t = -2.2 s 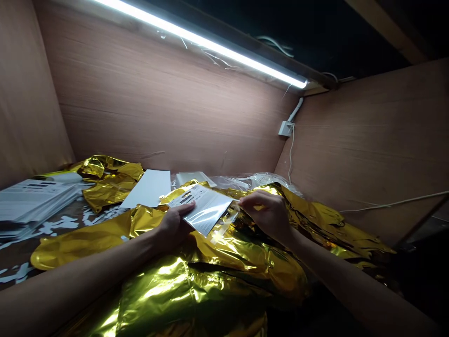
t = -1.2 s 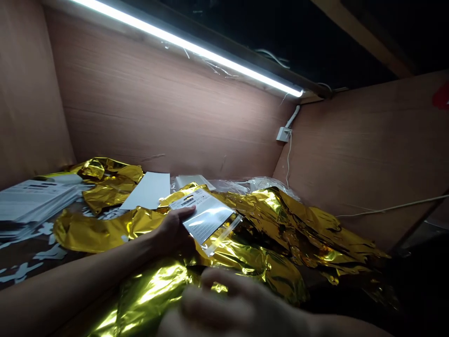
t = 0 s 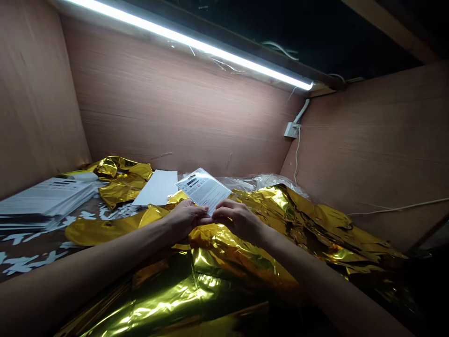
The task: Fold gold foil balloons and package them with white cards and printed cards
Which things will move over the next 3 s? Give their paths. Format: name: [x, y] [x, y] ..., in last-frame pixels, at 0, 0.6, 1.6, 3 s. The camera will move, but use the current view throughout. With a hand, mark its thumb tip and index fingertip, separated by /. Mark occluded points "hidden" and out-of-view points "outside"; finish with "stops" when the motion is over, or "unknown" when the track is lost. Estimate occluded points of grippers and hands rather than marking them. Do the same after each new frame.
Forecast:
printed card package in clear sleeve: [204, 192] [205, 198] [221, 232] [226, 220]
left hand: [212, 208]/[209, 204] [207, 213]/[206, 208] [216, 251]/[211, 261] [209, 220]/[219, 222]
right hand: [216, 219]/[213, 221] [289, 169]/[288, 172] [233, 249]/[230, 255] [233, 210]/[230, 203]

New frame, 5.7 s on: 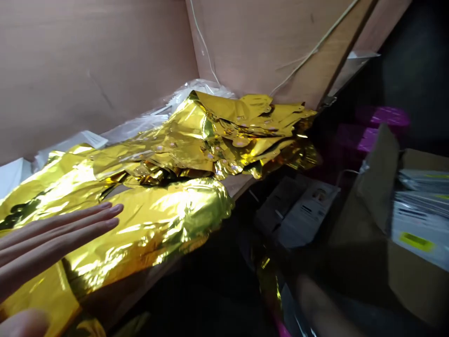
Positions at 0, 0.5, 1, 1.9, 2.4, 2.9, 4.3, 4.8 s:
gold foil balloon: hidden hidden [170, 274] [9, 307] hidden hidden [39, 291] [90, 260]

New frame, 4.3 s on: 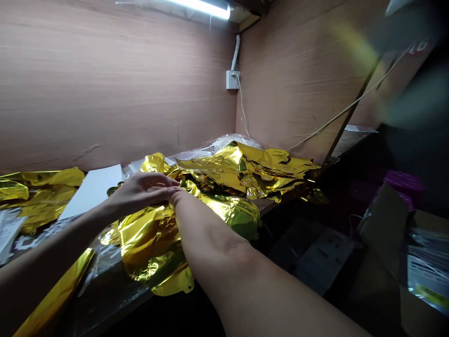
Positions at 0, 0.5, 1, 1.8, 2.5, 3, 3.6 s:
gold foil balloon: [151, 234] [152, 237] [138, 252] [132, 248] [145, 275] [166, 245] [91, 240]
left hand: [176, 190]/[177, 190] [147, 176]/[150, 188] [152, 195]/[157, 191] [156, 200]/[156, 195] [146, 221]/[175, 193] [124, 248]/[135, 256] [53, 120]/[62, 145]

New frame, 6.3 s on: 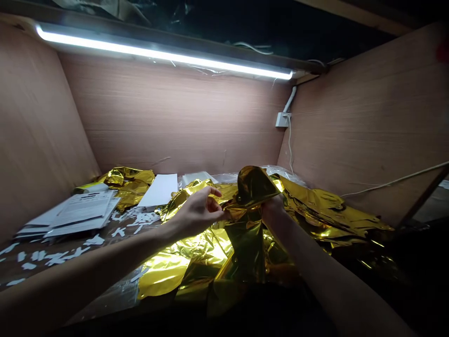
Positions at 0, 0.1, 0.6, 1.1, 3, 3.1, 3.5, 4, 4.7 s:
gold foil balloon: [235, 239] [233, 236] [202, 242] [197, 240] [199, 244] [194, 246] [196, 244] [193, 245] [190, 245]
left hand: [231, 215]/[225, 200] [234, 206]/[230, 203] [206, 204]/[200, 195] [163, 223]/[163, 213] unknown
right hand: [263, 176]/[257, 183] [265, 177]/[262, 183] [213, 228]/[204, 209] [241, 282]/[228, 280] [213, 220]/[204, 212] [203, 234]/[195, 226] [206, 240]/[196, 229] [207, 254]/[193, 238] [207, 253]/[193, 241]

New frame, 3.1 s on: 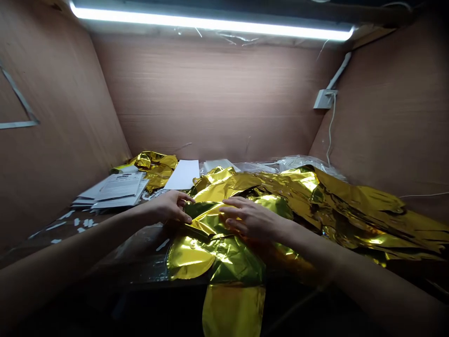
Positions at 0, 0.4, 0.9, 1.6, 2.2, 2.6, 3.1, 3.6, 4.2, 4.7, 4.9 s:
gold foil balloon: [217, 232] [219, 230] [217, 231] [214, 231] [221, 231] [223, 227] [225, 228] [218, 229] [211, 224] [216, 220] [217, 221]
left hand: [193, 222]/[196, 205] [201, 243]/[215, 226] [191, 242]/[210, 236] [167, 233]/[183, 227] [198, 223]/[201, 217] [194, 225]/[197, 228] [194, 232]/[198, 232] [193, 237]/[200, 235] [197, 232]/[195, 219] [193, 230]/[204, 224] [193, 229]/[203, 223]
right hand: [227, 222]/[219, 213] [230, 228]/[218, 216] [231, 242]/[216, 225] [231, 241]/[217, 227] [231, 242]/[215, 228] [242, 218]/[231, 202] [268, 198]/[253, 184] [261, 197]/[259, 203] [234, 229]/[218, 218] [247, 213]/[233, 212] [252, 216]/[240, 212]

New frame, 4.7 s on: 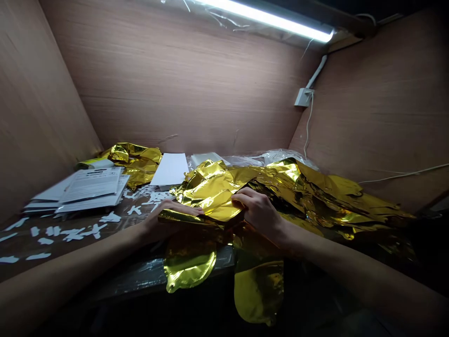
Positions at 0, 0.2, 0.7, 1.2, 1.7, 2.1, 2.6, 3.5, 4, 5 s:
left hand: [191, 226]/[203, 218] [192, 225]/[201, 218] [193, 237]/[209, 217] [195, 226]/[208, 211] [193, 222]/[210, 217] [195, 234]/[214, 216] [197, 230]/[217, 225] [198, 233]/[217, 228] [197, 232]/[216, 227] [201, 229]/[205, 223]
right hand: [243, 204]/[230, 204] [248, 207]/[236, 203] [238, 216]/[231, 219] [228, 216]/[221, 204] [245, 190]/[245, 191] [230, 215]/[232, 185] [236, 192]/[232, 191] [231, 187]/[234, 184] [230, 184]/[238, 170] [242, 205]/[222, 202]

